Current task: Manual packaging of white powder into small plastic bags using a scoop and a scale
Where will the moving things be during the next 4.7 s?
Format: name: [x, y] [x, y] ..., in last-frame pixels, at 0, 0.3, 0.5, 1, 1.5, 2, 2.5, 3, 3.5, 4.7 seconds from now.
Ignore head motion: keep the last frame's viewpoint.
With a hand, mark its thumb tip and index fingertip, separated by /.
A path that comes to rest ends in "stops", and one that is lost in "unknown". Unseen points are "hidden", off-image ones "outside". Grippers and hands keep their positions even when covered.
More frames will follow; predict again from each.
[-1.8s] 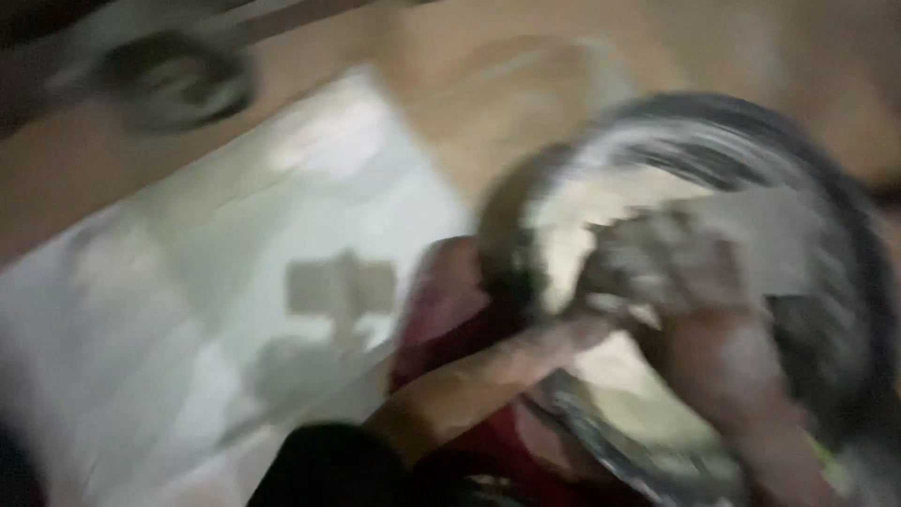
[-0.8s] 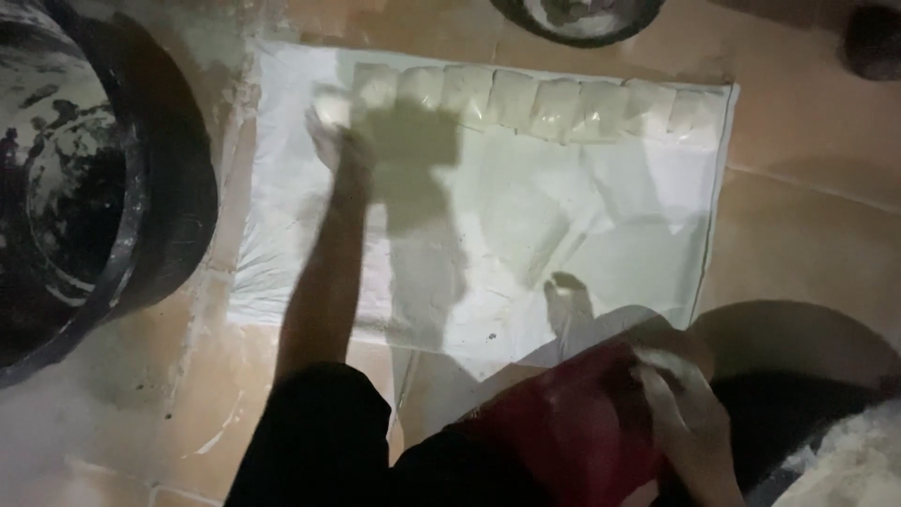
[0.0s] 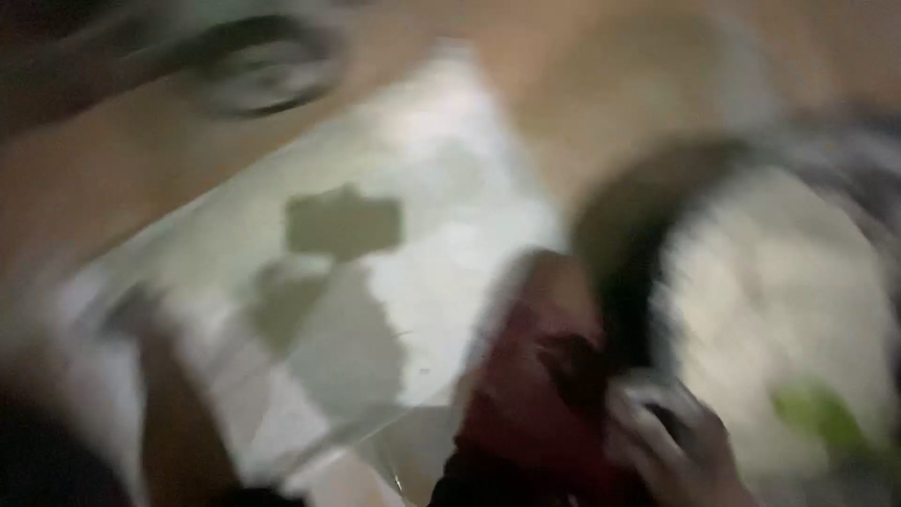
green plastic scoop: [833, 422] [833, 422] [833, 422] [833, 422] [833, 422] [833, 422] [833, 422] [833, 422] [828, 452] outside
small clear plastic bag: hidden hidden hidden outside outside outside outside [847, 352] [889, 348] [835, 342]
left hand: [272, 197]/[261, 193] [514, 252]/[514, 240] [703, 382]/[712, 374] outside outside outside outside [814, 340]/[826, 318] [880, 330]/[871, 289] [825, 339]/[826, 322]
right hand: [640, 432]/[630, 400] [792, 506]/[802, 496] outside outside outside outside outside [855, 365]/[840, 383] [894, 500]/[900, 485] outside

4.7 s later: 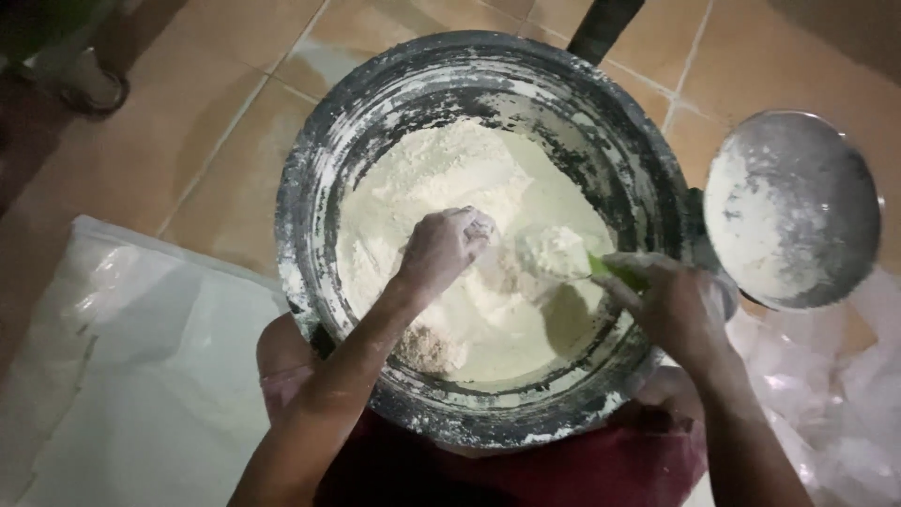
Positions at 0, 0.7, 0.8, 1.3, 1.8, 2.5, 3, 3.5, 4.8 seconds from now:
green plastic scoop: [594, 263] [552, 215] [518, 206] [600, 220] [539, 263] [507, 260] [572, 247] hidden hidden
small clear plastic bag: [493, 239] [463, 275] [468, 273] [489, 263] [501, 264] [482, 271] [496, 260] [526, 268] [850, 230]
left hand: [485, 244]/[481, 231] [476, 261]/[473, 259] [472, 249]/[466, 257] [478, 244]/[476, 230] [478, 249]/[480, 241] [481, 249]/[485, 244] [490, 245]/[489, 242] [513, 248]/[515, 244] [833, 193]/[823, 189]
right hand: [597, 280]/[609, 269] [499, 246]/[502, 263] [473, 248]/[475, 253] [619, 206]/[639, 220] [556, 274]/[567, 279] [527, 259]/[533, 265] [609, 237]/[607, 252] [568, 268]/[568, 271] [899, 257]/outside

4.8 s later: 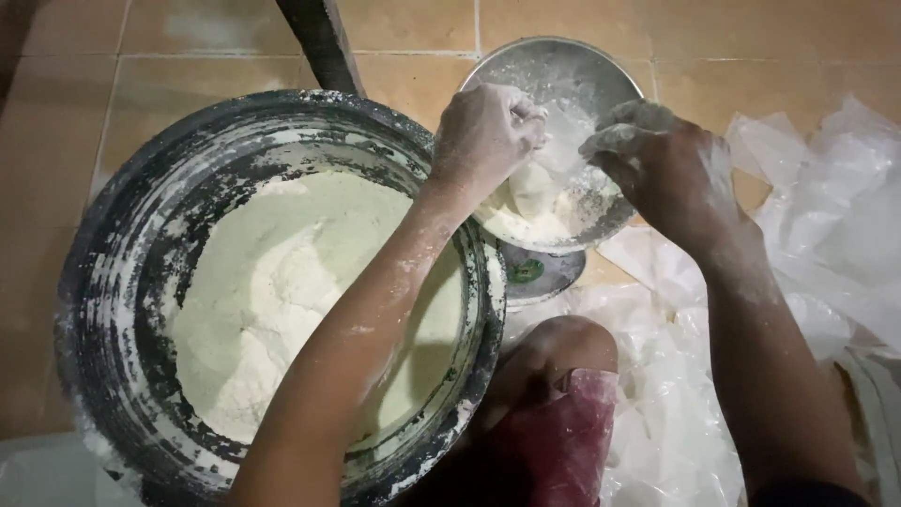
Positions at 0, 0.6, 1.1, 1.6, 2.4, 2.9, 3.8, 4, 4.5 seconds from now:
green plastic scoop: hidden [434, 243] [429, 248] [551, 191] [672, 60] [652, 131] [427, 298] stops
small clear plastic bag: [552, 158] [570, 151] [570, 151] [570, 151] [582, 143] [557, 161] [541, 135] [491, 122] [261, 302]
left hand: [536, 125]/[528, 124] [376, 208]/[368, 176] [285, 258]/[278, 245] [352, 254]/[356, 222] [569, 98]/[560, 92] [534, 74]/[535, 74] [520, 85]/[516, 80] [457, 72]/[456, 82] [274, 314]/[288, 279]
right hand: [602, 163]/[598, 146] [490, 256]/[491, 236] [445, 257]/[451, 238] [586, 213]/[591, 181] [721, 30]/[744, 45] [714, 136]/[712, 130] [560, 149]/[585, 151] [534, 106]/[543, 98] [318, 267]/[310, 241]

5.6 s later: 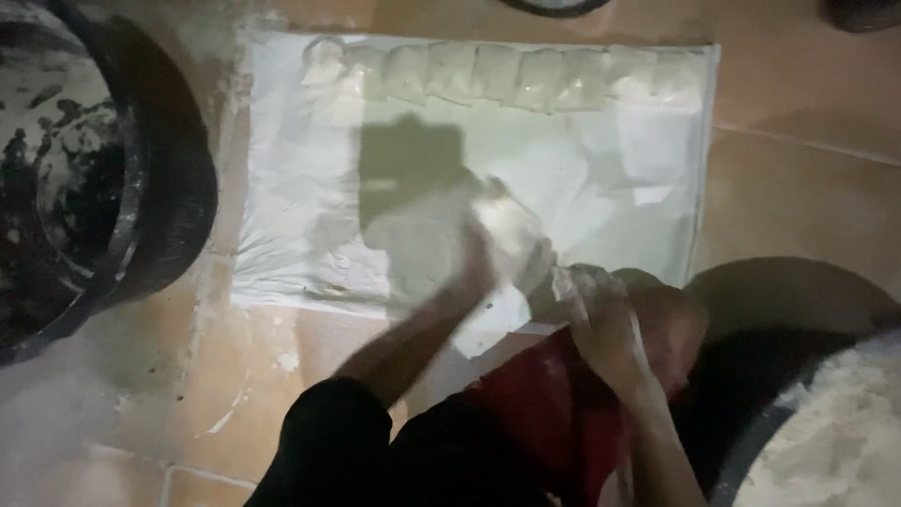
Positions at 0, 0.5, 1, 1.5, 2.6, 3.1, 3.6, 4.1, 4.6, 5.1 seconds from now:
small clear plastic bag: [505, 228] [302, 68] [344, 57] hidden hidden hidden hidden hidden hidden hidden
left hand: [506, 224]/[513, 213] [281, 78]/[290, 66] [347, 82]/[339, 78] [732, 336]/[760, 311] outside outside outside outside outside outside
right hand: [596, 317]/[591, 303] [654, 409]/[652, 385] [694, 506]/[678, 500] outside outside outside outside outside outside outside

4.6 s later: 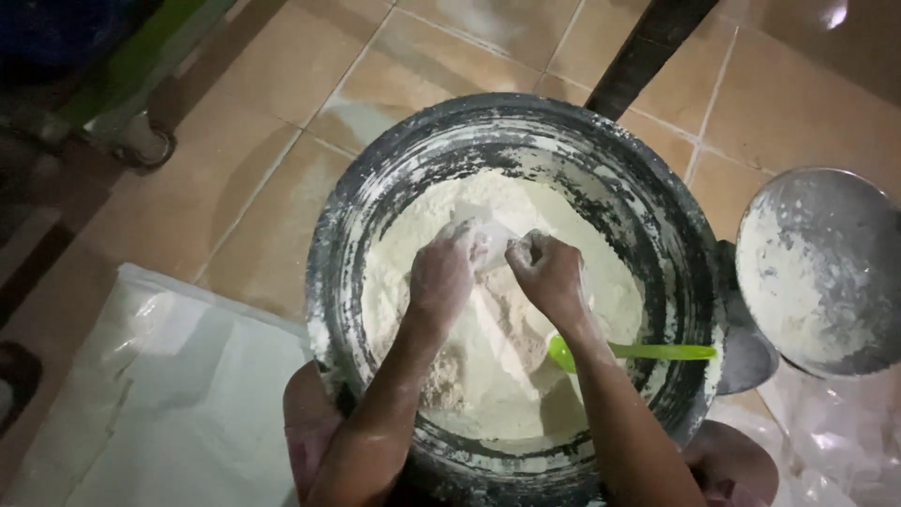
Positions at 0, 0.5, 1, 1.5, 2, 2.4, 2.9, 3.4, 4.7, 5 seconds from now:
green plastic scoop: [622, 352] [622, 352] [578, 336] [540, 274] [553, 312] [586, 297] [558, 276] [529, 253] [609, 281] [571, 264]
small clear plastic bag: [489, 237] [490, 216] [436, 196] [466, 229] [488, 254] [495, 259] [485, 274] [494, 274] [512, 264] [502, 280]
left hand: [481, 251]/[470, 236] [469, 238]/[458, 221] [430, 218]/[419, 221] [451, 230]/[439, 222] [474, 249]/[457, 242] [492, 263]/[478, 245] [490, 254]/[488, 248] [485, 259]/[491, 245] [492, 259]/[488, 251] [493, 271]/[488, 244]
right hand: [512, 243]/[528, 261] [519, 242]/[527, 256] [603, 324]/[619, 327] [551, 283]/[563, 281] [556, 318]/[569, 311] [593, 318]/[607, 305] [515, 257]/[530, 272] [570, 248]/[588, 266] [635, 295]/[642, 294] [595, 276]/[593, 264]

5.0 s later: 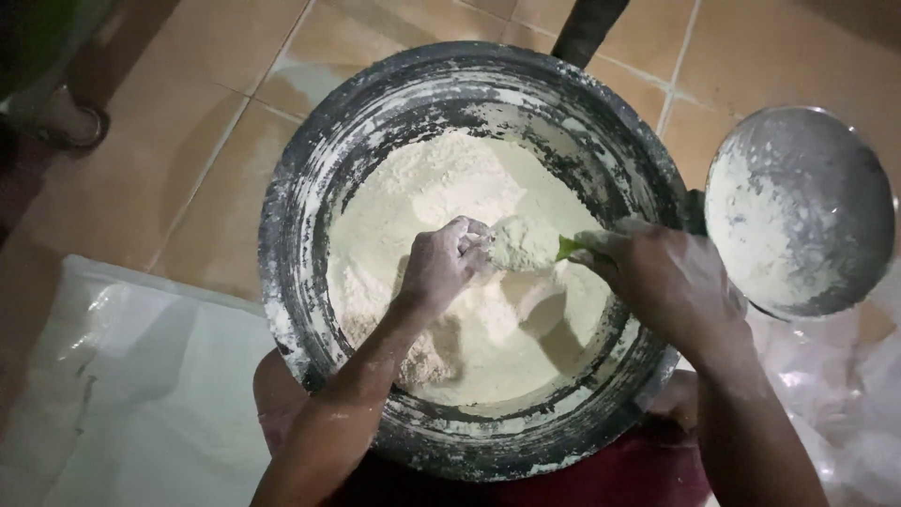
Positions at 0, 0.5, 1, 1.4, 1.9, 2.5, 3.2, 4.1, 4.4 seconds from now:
green plastic scoop: [563, 248] [547, 270] [534, 290] [524, 303] [538, 300] hidden hidden [530, 295] [540, 292]
small clear plastic bag: [493, 265] [491, 264] [490, 263] [495, 255] [526, 264] [849, 230] [798, 247] stops
left hand: [483, 257]/[477, 228] [475, 258]/[480, 252] [456, 240]/[462, 242] [478, 238]/[476, 236] [517, 241]/[512, 232] outside [834, 199]/[809, 184] [482, 207]/[478, 186] [491, 213]/[486, 190]
right hand: [587, 259]/[585, 246] [491, 234]/[501, 262] [518, 239]/[517, 246] [539, 292]/[532, 258] [575, 269]/[578, 270] outside outside [555, 291]/[557, 279] [567, 303]/[578, 292]

